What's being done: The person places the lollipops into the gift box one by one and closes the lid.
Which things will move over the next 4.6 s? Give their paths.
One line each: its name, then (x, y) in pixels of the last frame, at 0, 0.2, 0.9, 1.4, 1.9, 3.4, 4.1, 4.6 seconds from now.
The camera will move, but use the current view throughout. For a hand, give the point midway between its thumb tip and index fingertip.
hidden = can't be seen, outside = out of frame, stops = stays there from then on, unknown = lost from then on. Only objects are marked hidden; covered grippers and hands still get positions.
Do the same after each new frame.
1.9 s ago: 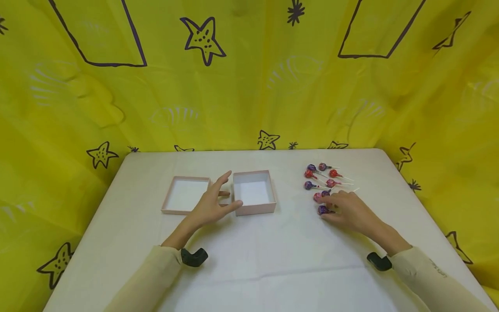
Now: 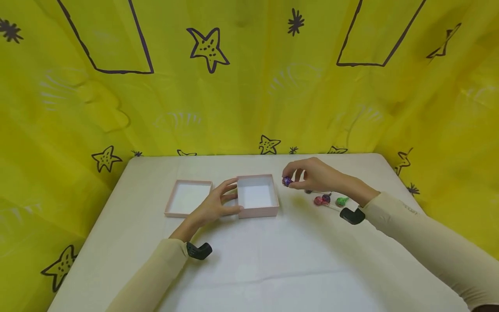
purple lollipop: (287, 181) (275, 179) (248, 194) (244, 204) (245, 206) hidden hidden hidden
right hand: (290, 185) (278, 182) (251, 196) (248, 207) (248, 209) (309, 180) (314, 192) (312, 192)

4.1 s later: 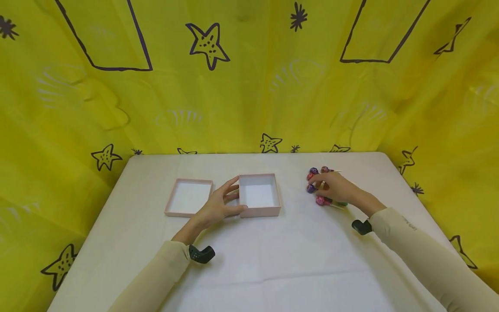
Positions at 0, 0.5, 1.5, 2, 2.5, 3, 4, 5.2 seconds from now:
blue-purple lollipop: (310, 189) (310, 189) (311, 189) (312, 186) (297, 179) (262, 182) (247, 200) (247, 203)
right hand: (316, 192) (314, 192) (315, 193) (314, 189) (300, 181) (267, 184) (249, 204) (250, 206)

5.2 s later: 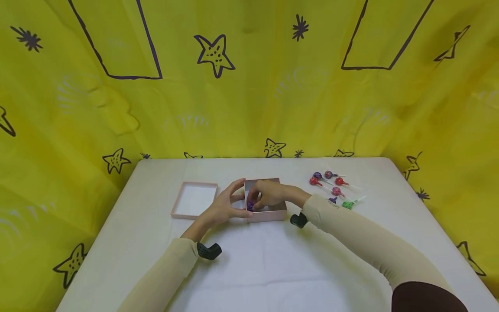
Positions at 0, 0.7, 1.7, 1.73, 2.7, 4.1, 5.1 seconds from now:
red lollipop: (313, 181) (313, 181) (313, 181) (313, 181) (314, 181) (310, 179) (271, 175)
right hand: (255, 209) (280, 186) (330, 181) (329, 181) (316, 183) (314, 181) (275, 178)

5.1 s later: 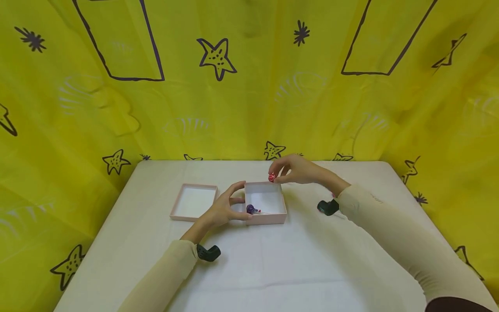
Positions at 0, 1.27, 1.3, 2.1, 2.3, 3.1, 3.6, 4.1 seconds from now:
red lollipop: (271, 178) (250, 197) (250, 197) (250, 201) stops
right hand: (275, 180) (253, 200) (253, 200) (252, 202) (252, 202) (253, 204) (261, 198) (280, 188)

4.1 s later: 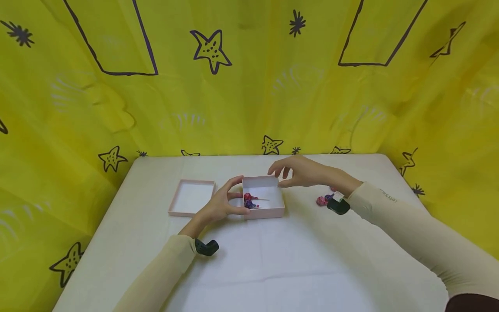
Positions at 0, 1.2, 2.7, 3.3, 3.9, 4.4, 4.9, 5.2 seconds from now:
pink lollipop: (320, 200) (320, 200) (320, 201) (319, 198) (310, 179) (284, 170) (260, 176) (255, 181)
right hand: (277, 183) (321, 199) (323, 204) (322, 201) (313, 183) (286, 174) (263, 178) (257, 184)

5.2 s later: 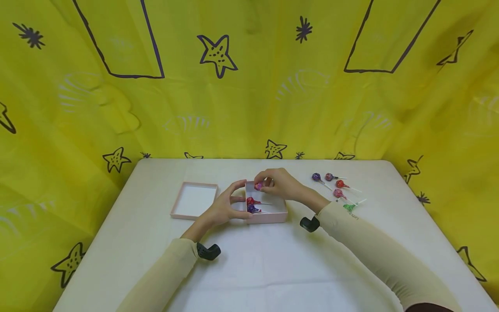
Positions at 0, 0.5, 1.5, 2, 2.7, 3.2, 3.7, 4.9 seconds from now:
pink lollipop: (259, 185) (254, 191) (251, 194) stops
right hand: (261, 188) (257, 193) (253, 193) (254, 193) (255, 195) (263, 192) (297, 184) (337, 207)

